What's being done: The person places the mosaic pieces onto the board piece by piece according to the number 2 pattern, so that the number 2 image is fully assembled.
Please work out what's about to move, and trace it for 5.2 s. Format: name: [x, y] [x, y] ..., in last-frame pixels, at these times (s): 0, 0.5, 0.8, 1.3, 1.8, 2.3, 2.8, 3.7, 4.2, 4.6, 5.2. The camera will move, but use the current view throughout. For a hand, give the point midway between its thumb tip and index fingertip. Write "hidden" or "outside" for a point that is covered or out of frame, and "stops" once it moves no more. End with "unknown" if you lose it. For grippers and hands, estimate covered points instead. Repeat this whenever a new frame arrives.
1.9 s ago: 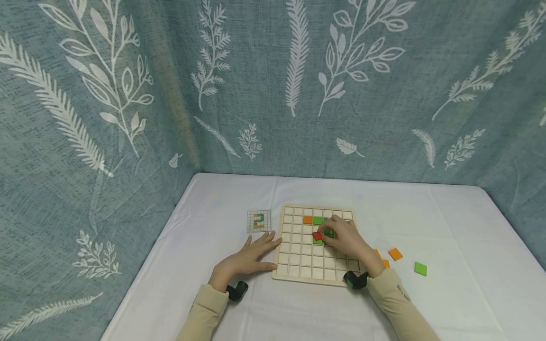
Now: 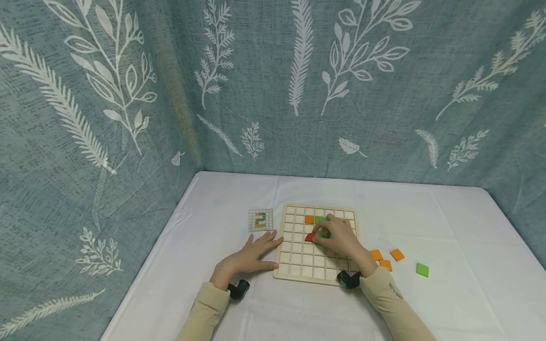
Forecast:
right hand: [301, 235] [300, 236] [300, 237] [301, 236] [310, 237] [323, 238] [332, 240] [354, 246] [361, 248] [370, 251] [385, 255]

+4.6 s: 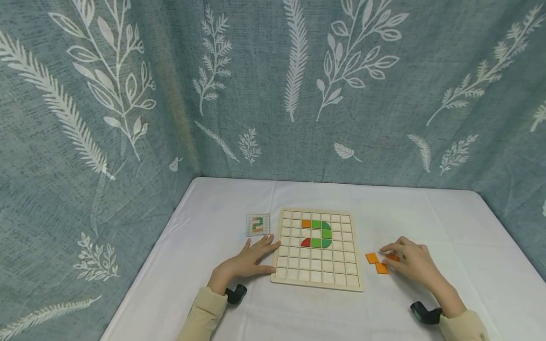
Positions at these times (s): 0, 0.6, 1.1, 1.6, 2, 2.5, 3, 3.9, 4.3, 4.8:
green square tile: [417, 271] [417, 271] [417, 271] [418, 271] [417, 271] [407, 261] [392, 253] [361, 250] [349, 250] [337, 251]
right hand: [367, 254] [381, 258] [393, 264] [403, 270] [404, 270] [394, 262] [378, 254] [350, 249] [337, 250] [325, 250]

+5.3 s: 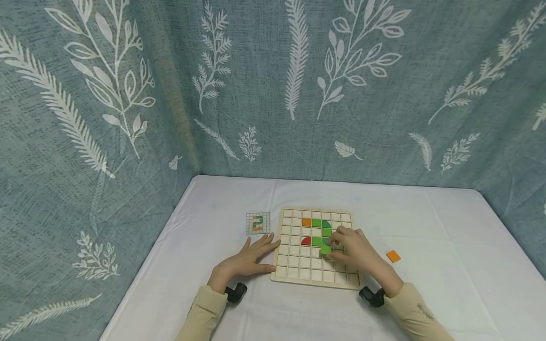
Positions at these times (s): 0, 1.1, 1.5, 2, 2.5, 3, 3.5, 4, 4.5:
green square tile: [326, 249] [307, 250] stops
right hand: [315, 249] [297, 249] [295, 250] [298, 250] [306, 251] [320, 250] [336, 249] [354, 248] [362, 252]

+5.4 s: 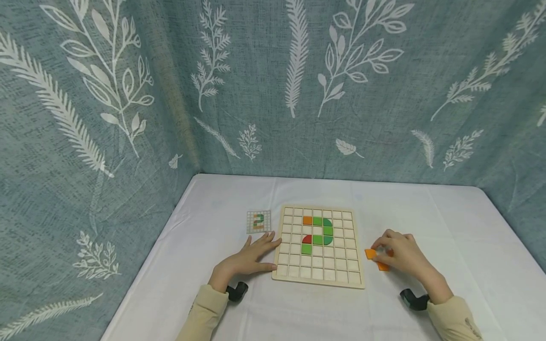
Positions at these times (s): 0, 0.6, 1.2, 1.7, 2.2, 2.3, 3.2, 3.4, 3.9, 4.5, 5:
orange square tile: [371, 254] [368, 250] [359, 251] [347, 252] [330, 254] [326, 255] [311, 258] [308, 259] stops
right hand: [358, 252] [358, 250] [349, 251] [336, 251] [320, 254] [316, 255] [300, 257] [298, 259] stops

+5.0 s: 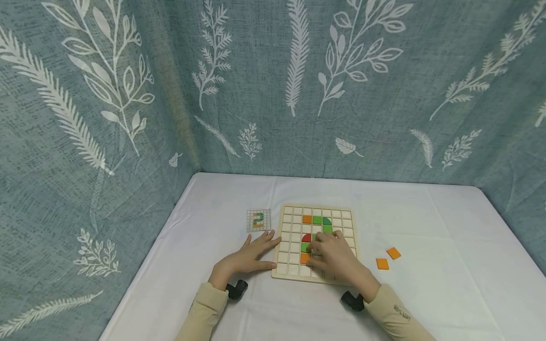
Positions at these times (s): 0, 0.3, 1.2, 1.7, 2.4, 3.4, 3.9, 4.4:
orange square tile: [382, 264] [382, 264] [382, 264] hidden hidden [383, 265] [380, 261] [373, 254]
right hand: [295, 256] [297, 256] [311, 254] [327, 250] [348, 253] [371, 262] [370, 259] [363, 252]

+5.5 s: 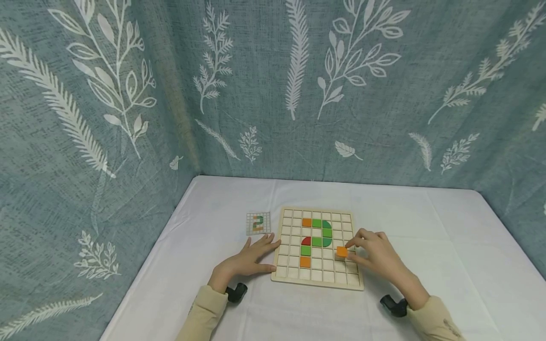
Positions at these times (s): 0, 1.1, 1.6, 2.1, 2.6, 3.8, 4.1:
orange square tile: [342, 252] [318, 263] stops
right hand: [333, 250] [309, 260] [309, 261] [311, 261] [318, 257] [353, 251] [360, 250]

